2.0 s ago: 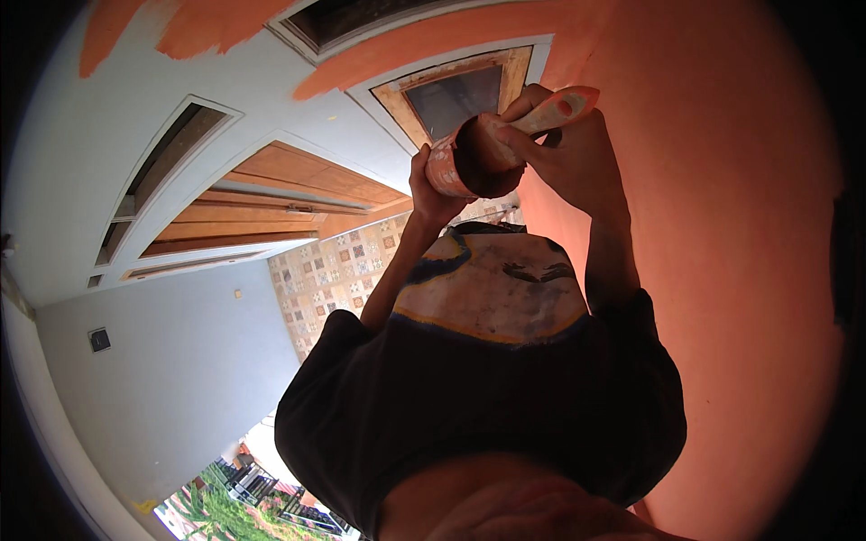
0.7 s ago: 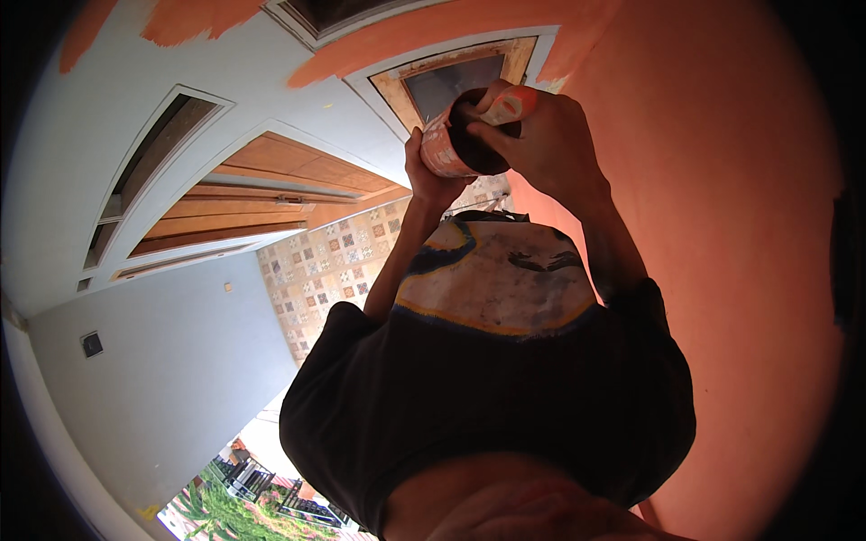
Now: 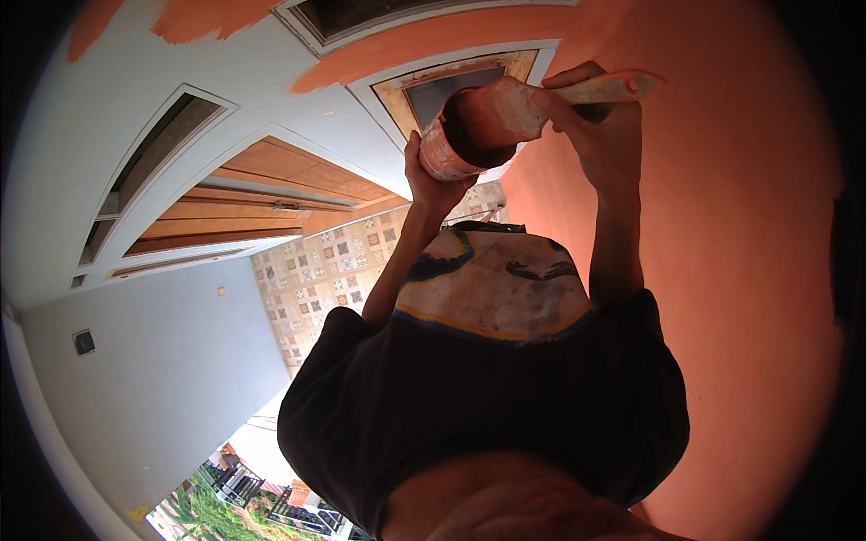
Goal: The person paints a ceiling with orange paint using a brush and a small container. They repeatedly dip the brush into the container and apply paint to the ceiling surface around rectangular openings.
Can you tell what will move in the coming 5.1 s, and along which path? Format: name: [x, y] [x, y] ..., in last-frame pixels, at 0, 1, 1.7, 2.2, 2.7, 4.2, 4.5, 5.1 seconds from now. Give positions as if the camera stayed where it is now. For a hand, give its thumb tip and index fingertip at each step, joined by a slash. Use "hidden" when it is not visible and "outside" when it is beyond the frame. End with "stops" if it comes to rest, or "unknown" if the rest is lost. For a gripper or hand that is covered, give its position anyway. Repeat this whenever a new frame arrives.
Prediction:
small orange paint container: [463, 137] [470, 121] [468, 101] [459, 103] [431, 97] [436, 115] [437, 116] [445, 122]
paintbrush with wooden handle: [552, 103] [579, 109] [578, 77] [653, 38] hidden [668, 1] outside outside
left hand: [407, 130]/[453, 117] [410, 125]/[455, 112] [416, 100]/[473, 90] [428, 102]/[475, 91] [404, 101]/[453, 87] [406, 116]/[457, 104] [406, 117]/[458, 104] [419, 122]/[461, 110]
right hand: [536, 94]/[545, 87] [557, 104]/[570, 95] [612, 76]/[603, 76] [681, 60]/[671, 56] unknown

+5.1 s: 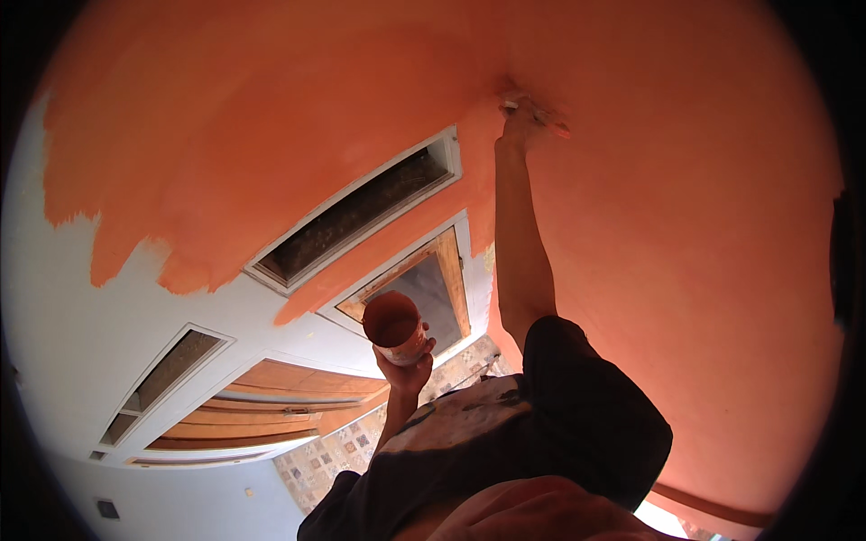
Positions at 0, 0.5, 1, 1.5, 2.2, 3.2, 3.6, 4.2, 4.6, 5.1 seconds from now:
small orange paint container: [395, 327] [392, 327] [395, 327] [384, 329] [374, 335] [376, 336] [371, 340] stops
paintbrush with wooden handle: [528, 114] [567, 18] [529, 128] [545, 6] [386, 2] [478, 32] [429, 54] [516, 36] [451, 54] [399, 83]
left hand: [377, 333]/[404, 314] [370, 334]/[407, 312] [374, 335]/[409, 314] [368, 337]/[395, 314] [358, 344]/[387, 319] [358, 344]/[387, 321] [356, 348]/[379, 324] stops
right hand: [522, 95]/[529, 96] outside [526, 118]/[535, 117] outside outside [472, 23]/[478, 25] [422, 60]/[423, 55] [496, 32]/[499, 32] [438, 51]/[445, 50] [388, 86]/[392, 80]

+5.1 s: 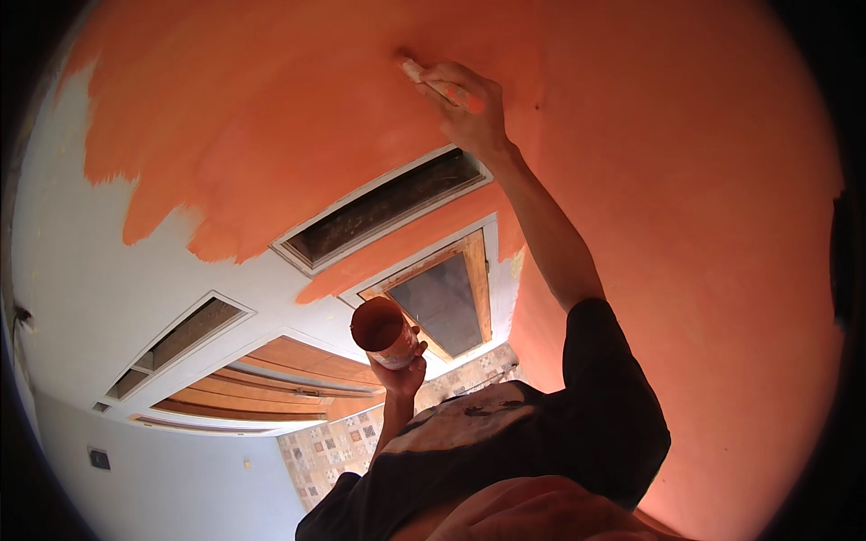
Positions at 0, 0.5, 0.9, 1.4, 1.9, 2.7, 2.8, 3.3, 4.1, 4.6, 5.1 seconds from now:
small orange paint container: [384, 333] [382, 335] [383, 328] [369, 341] [389, 335] [436, 335] [438, 335] [432, 342] [426, 350] [424, 353] [418, 359]
paintbrush with wooden handle: [433, 83] [557, 36] [357, 59] [508, 28] [448, 174] [529, 283] [527, 283] [500, 301] [453, 330] [425, 337] [413, 343]
left hand: [373, 340]/[397, 318] [367, 341]/[393, 320] [370, 335]/[395, 314] [357, 349]/[381, 327] [376, 340]/[400, 324] [417, 338]/[443, 325] [415, 333]/[442, 322] [413, 360]/[438, 330] [388, 347]/[426, 329] [383, 353]/[418, 329] [382, 354]/[413, 330]
right hand: [422, 85]/[426, 80] [544, 22]/[545, 23] [342, 74]/[349, 66] [489, 18]/[495, 25] [446, 170]/[454, 164] [550, 281]/[545, 277] [548, 280]/[541, 275] [510, 295]/[509, 285] [443, 335]/[449, 325] [409, 347]/[414, 339] [406, 360]/[409, 344]

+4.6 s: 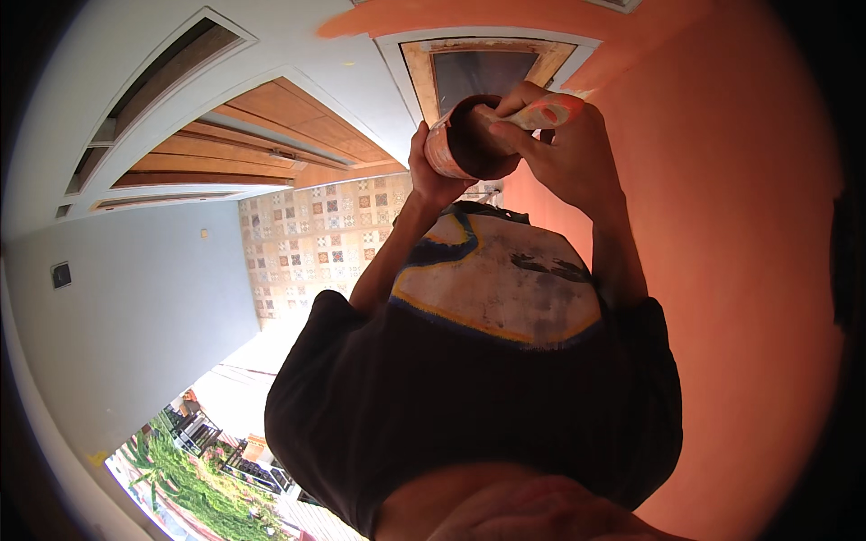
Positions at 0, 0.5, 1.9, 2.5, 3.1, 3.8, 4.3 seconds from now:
small orange paint container: [468, 139] [458, 144] [487, 143] [491, 133] [485, 139] [501, 159] [486, 134]
paintbrush with wooden handle: [521, 120] [486, 121] [530, 110] [534, 106] [541, 130] [544, 142] [554, 91]
left hand: [416, 120]/[471, 108] [414, 122]/[466, 107] [436, 129]/[470, 116] [433, 123]/[472, 116] [420, 126]/[467, 115] [445, 139]/[483, 124] [424, 123]/[472, 116]
right hand: [492, 123]/[502, 116] [465, 138]/[479, 120] [512, 115]/[527, 109] [517, 119]/[519, 103] [538, 149]/[536, 147] [554, 166]/[556, 153] [579, 75]/[580, 70]

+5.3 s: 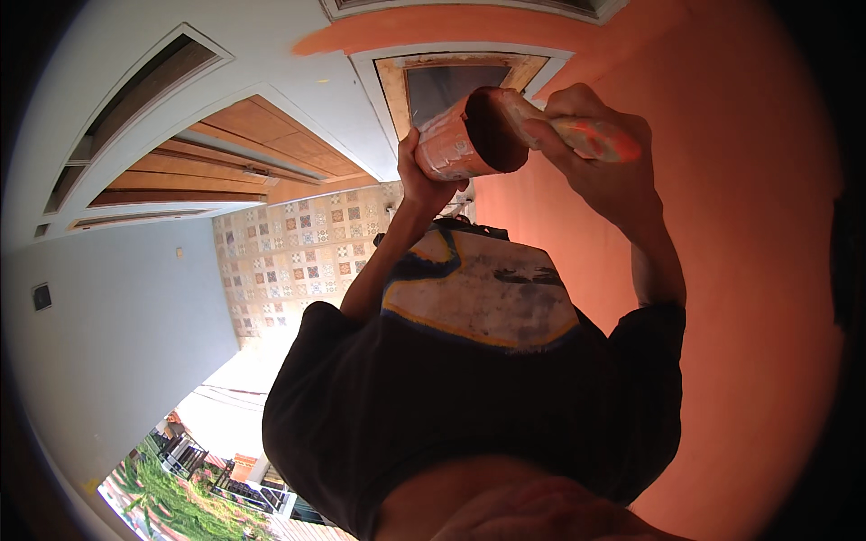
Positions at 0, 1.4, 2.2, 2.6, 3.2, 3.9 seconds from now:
small orange paint container: [471, 137] [427, 77] [355, 96] [353, 90] [336, 113] [324, 123]
paintbrush with wooden handle: [551, 130] [631, 6] hidden hidden hidden hidden
left hand: [406, 127]/[451, 120] [375, 85]/[422, 68] [323, 113]/[355, 82] [319, 105]/[357, 78] [307, 131]/[341, 98] [294, 144]/[330, 109]
right hand: [529, 127]/[545, 116] [654, 22]/[647, 7] unknown

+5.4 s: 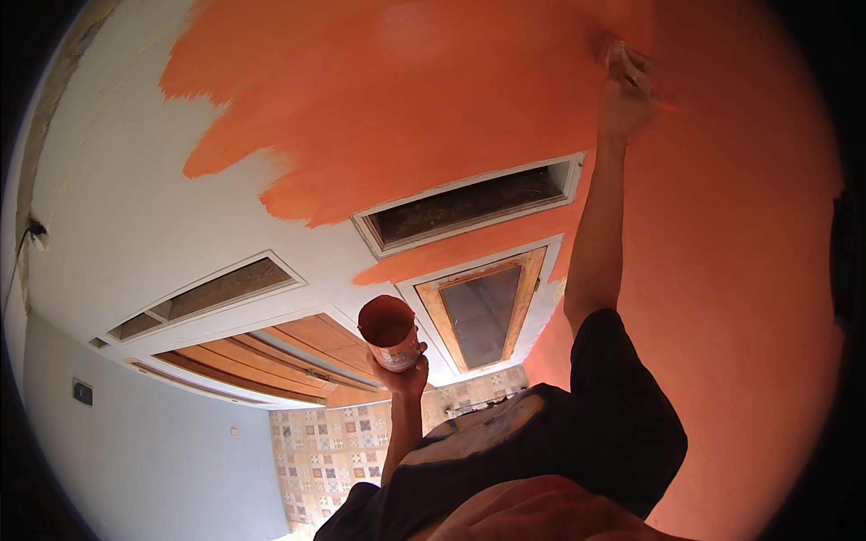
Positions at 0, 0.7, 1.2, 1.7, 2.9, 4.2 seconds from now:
small orange paint container: [390, 331] [406, 327] [418, 317] [426, 311] [448, 288] [443, 296]
paintbrush with wooden handle: [628, 68] [656, 82] [438, 45] [601, 16] [637, 15] [544, 12]
left hand: [368, 345]/[395, 318] [385, 340]/[413, 313] [397, 327]/[428, 303] [405, 322]/[435, 300] [424, 297]/[461, 279] [423, 306]/[459, 289]
right hand: [606, 53]/[609, 47] [639, 61]/[640, 55] [421, 55]/[421, 39] [588, 10]/[595, 4] outside/[628, 4] [526, 18]/[527, 5]

